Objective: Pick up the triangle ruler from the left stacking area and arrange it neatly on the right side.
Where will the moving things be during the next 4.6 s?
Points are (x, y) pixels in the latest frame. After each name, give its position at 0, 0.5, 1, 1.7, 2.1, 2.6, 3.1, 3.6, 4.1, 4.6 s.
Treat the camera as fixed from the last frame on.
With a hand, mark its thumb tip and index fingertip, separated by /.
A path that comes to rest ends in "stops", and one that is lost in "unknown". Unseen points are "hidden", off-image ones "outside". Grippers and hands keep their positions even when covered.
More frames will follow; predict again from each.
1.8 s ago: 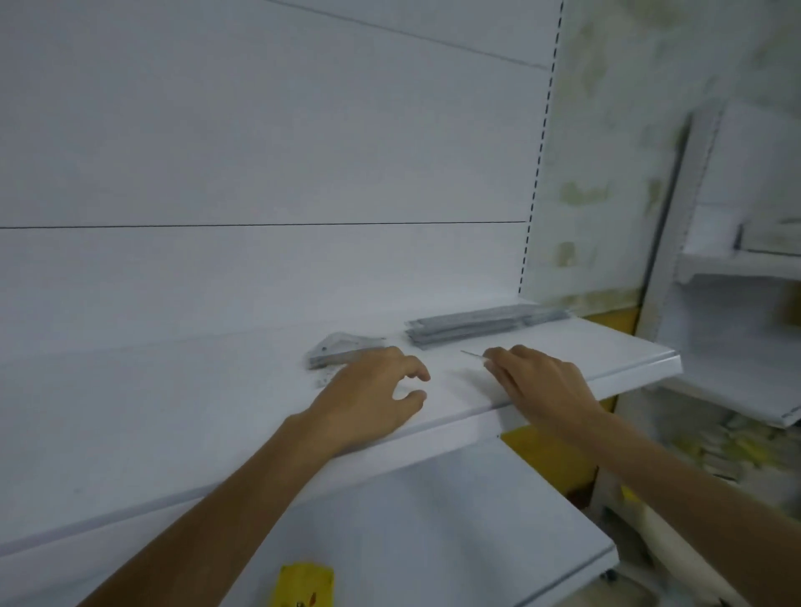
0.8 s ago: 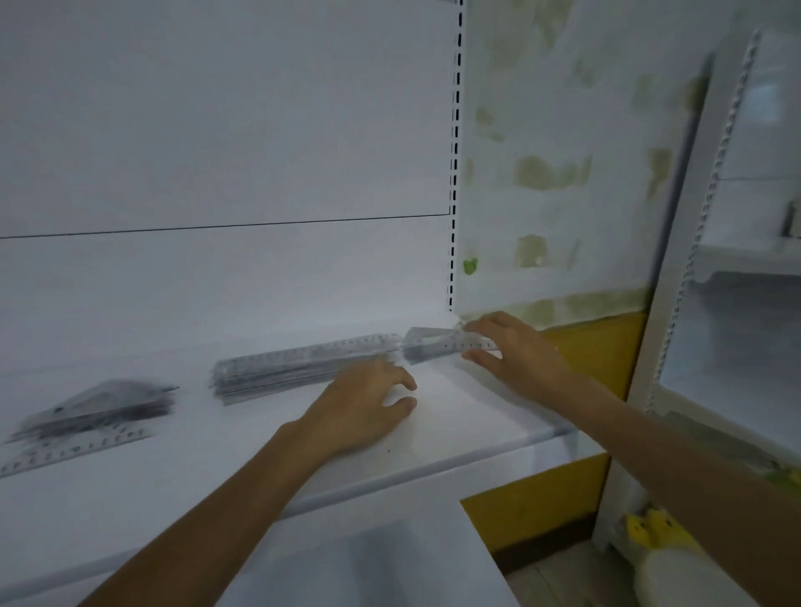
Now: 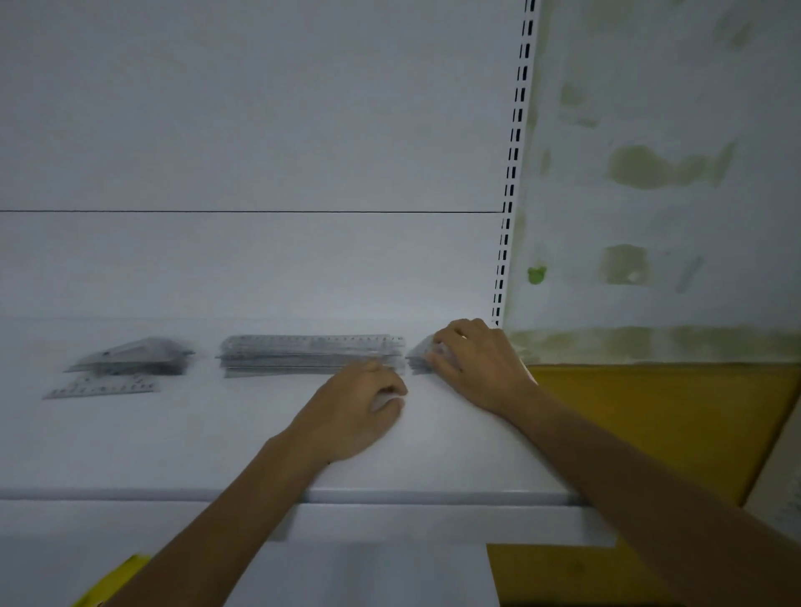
clear triangle ruler: (103, 387) (103, 387) (103, 387) (103, 387) (134, 381) (140, 373) (137, 369) (105, 375) (102, 331) (156, 349)
stack of clear triangle rulers: (138, 357) (138, 357) (138, 357) (125, 360) (142, 358) (145, 346) (151, 349) (158, 354) (141, 358) (150, 358)
left hand: (403, 393)/(407, 386) (339, 398)/(351, 390) (79, 406)/(93, 375) (79, 385)/(121, 351) (106, 374)/(124, 343) (108, 374)/(116, 320) (101, 367)/(107, 311) (58, 367)/(80, 328) (54, 334)/(70, 319) (114, 356)/(126, 329)
right hand: (432, 348)/(435, 335) (396, 345)/(395, 306) (154, 366)/(163, 304) (94, 385)/(140, 334) (112, 379)/(146, 334) (139, 351)/(153, 314) (165, 341)/(164, 317) (153, 354)/(163, 332) (115, 372)/(158, 314) (112, 374)/(161, 302)

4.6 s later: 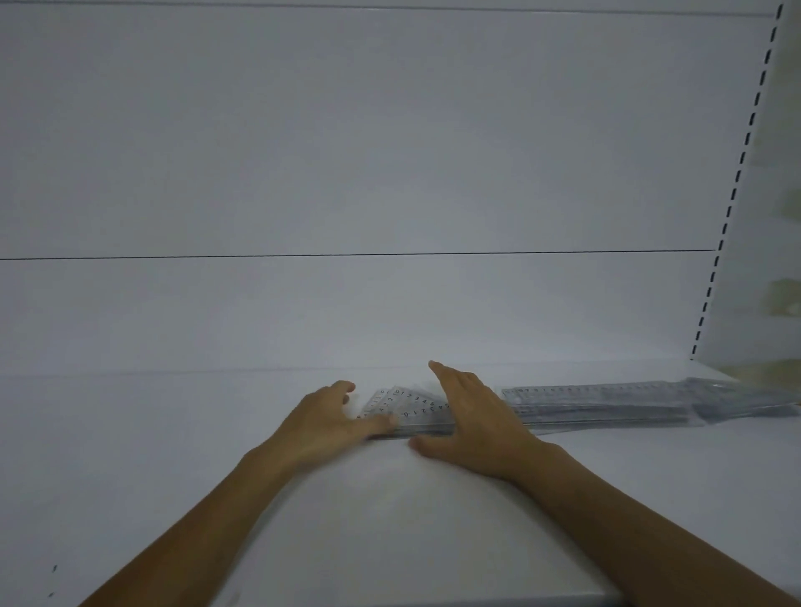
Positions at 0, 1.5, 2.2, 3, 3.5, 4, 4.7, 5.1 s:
left hand: (397, 416)/(357, 382) (385, 429)/(381, 384) (372, 418)/(368, 383) (387, 417)/(380, 384) (388, 418)/(384, 381) (389, 410)/(380, 374) (366, 424)/(368, 376) (360, 417)/(370, 380)
right hand: (404, 438)/(423, 352) (412, 443)/(380, 387) (402, 441)/(385, 371) (433, 436)/(437, 405) (397, 431)/(422, 411) (392, 431)/(413, 372) (440, 428)/(422, 387) (460, 420)/(430, 393)

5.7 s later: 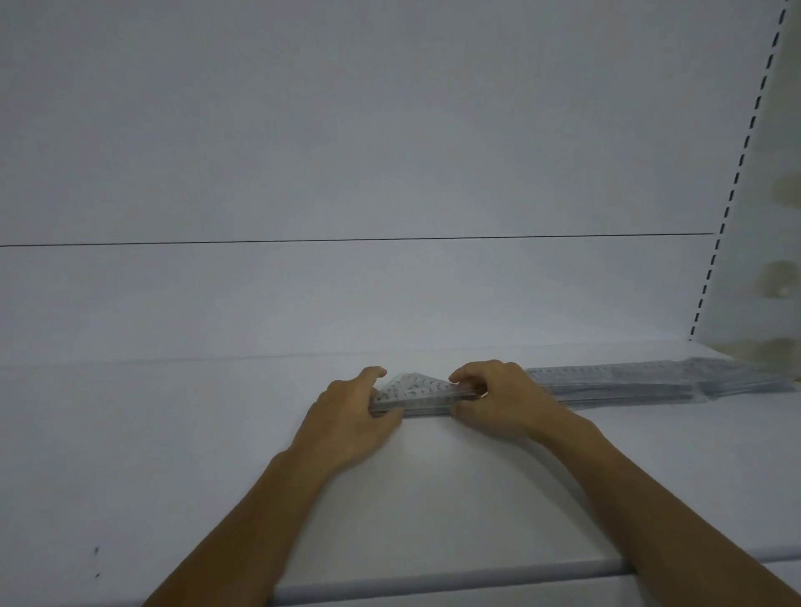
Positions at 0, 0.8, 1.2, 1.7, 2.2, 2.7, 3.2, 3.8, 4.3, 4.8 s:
stack of clear triangle rulers: (421, 395) (421, 395) (420, 397) (420, 397) (413, 402) stops
left hand: (401, 402)/(389, 360) (403, 398)/(392, 349) (399, 404)/(389, 369) (393, 411)/(386, 371) (384, 409)/(382, 381) (377, 411)/(377, 392) (378, 414)/(379, 392) (387, 418)/(381, 375) (361, 407)/(372, 382) (374, 411)/(376, 388)
right hand: (450, 400)/(444, 373) (433, 397)/(439, 363) (438, 399)/(436, 372) (447, 413)/(439, 363) (414, 423)/(390, 387) (403, 425)/(380, 385) (470, 420)/(453, 393) (459, 424)/(436, 372) (423, 426)/(386, 384) (421, 423)/(392, 392)

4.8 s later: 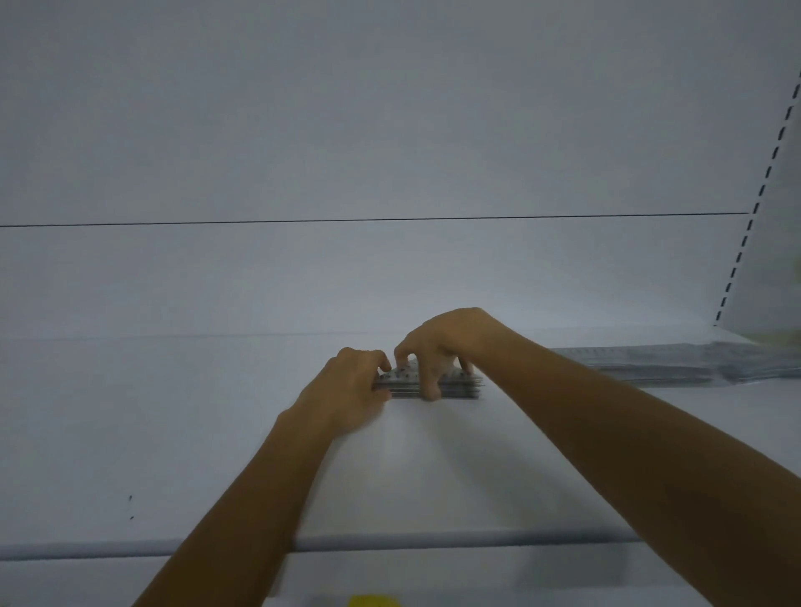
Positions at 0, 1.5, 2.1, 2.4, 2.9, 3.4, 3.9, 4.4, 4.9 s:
stack of clear triangle rulers: (425, 382) (552, 371) stops
stack of clear straight rulers: (632, 364) (656, 369) (635, 373) (623, 370) (618, 373) (610, 372) (621, 368) (616, 368) (612, 368)
left hand: (387, 385)/(390, 364) (565, 386)/(552, 366) (557, 390)/(533, 371) (552, 389)/(539, 364) (560, 399)/(538, 373) (598, 347)/(527, 306) (531, 361)/(495, 315) (555, 374)/(503, 325) (564, 375)/(511, 339)
right hand: (433, 397)/(406, 368) (671, 393)/(668, 366) (669, 398)/(639, 367) (680, 395)/(658, 370) (690, 398)/(660, 369) (647, 355)/(618, 315) (701, 370)/(701, 321) (707, 380)/(697, 359) (716, 395)/(701, 375)

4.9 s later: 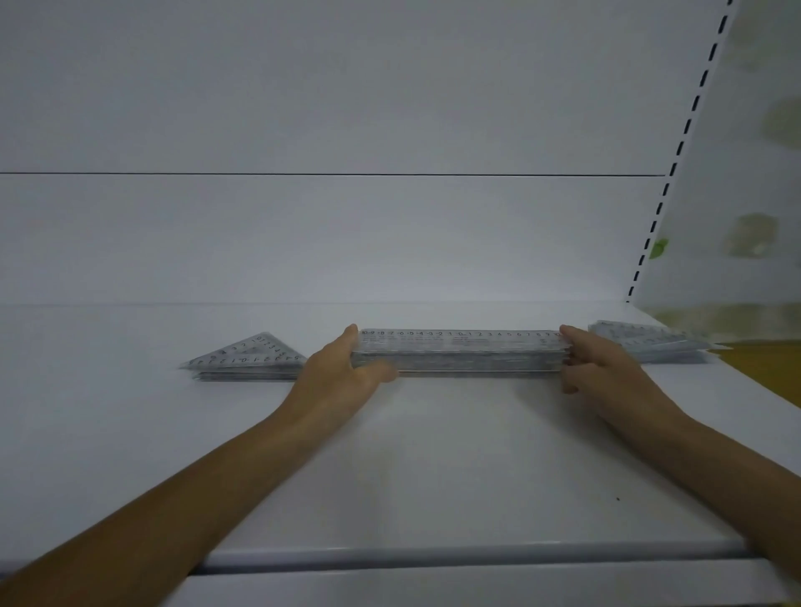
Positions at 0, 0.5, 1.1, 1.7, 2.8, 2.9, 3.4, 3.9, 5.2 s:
left hand: (398, 360)/(363, 316) (399, 374)/(374, 346) (395, 314)/(379, 231) (390, 370)/(383, 337) (397, 337)/(369, 293) (393, 318)/(358, 288) (377, 325)/(366, 333) (347, 338)/(338, 326) (408, 360)/(398, 336)
right hand: (571, 383)/(568, 359) (562, 380)/(556, 368) (537, 319)/(538, 254) (534, 381)/(534, 354) (541, 354)/(536, 329) (547, 355)/(537, 325) (563, 335)/(543, 325) (567, 334)/(550, 306) (516, 372)/(503, 334)

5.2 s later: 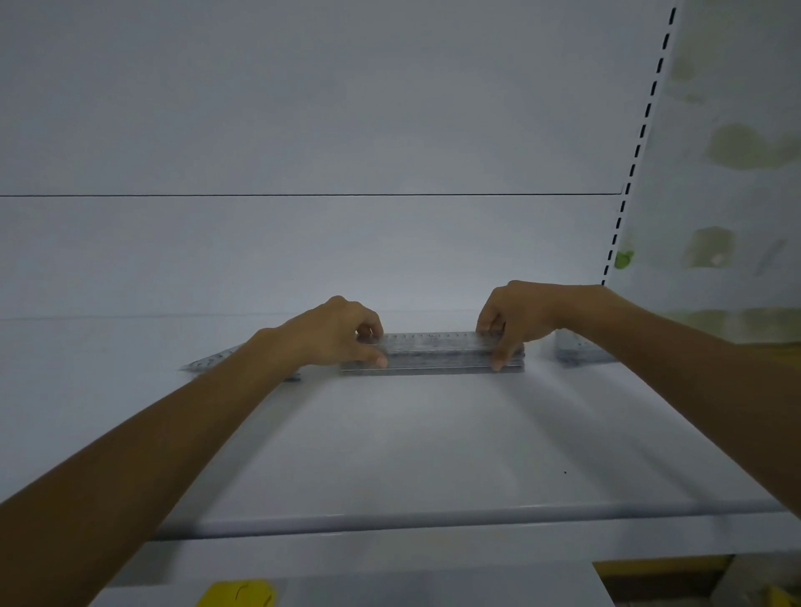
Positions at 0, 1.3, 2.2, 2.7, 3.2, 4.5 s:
stack of clear triangle rulers: (223, 363) (223, 363) (248, 366) stops
stack of clear straight rulers: (433, 353) (394, 355) stops
left hand: (389, 361)/(381, 340) (228, 389)/(216, 324) (222, 368)/(223, 354) (239, 336)/(219, 303) (494, 322)/(469, 286) (594, 356)/(562, 323)
right hand: (487, 371)/(477, 338) (280, 360)/(287, 303) (254, 387)/(247, 351) (242, 355)/(244, 288) (525, 329)/(515, 281) (622, 352)/(622, 341)

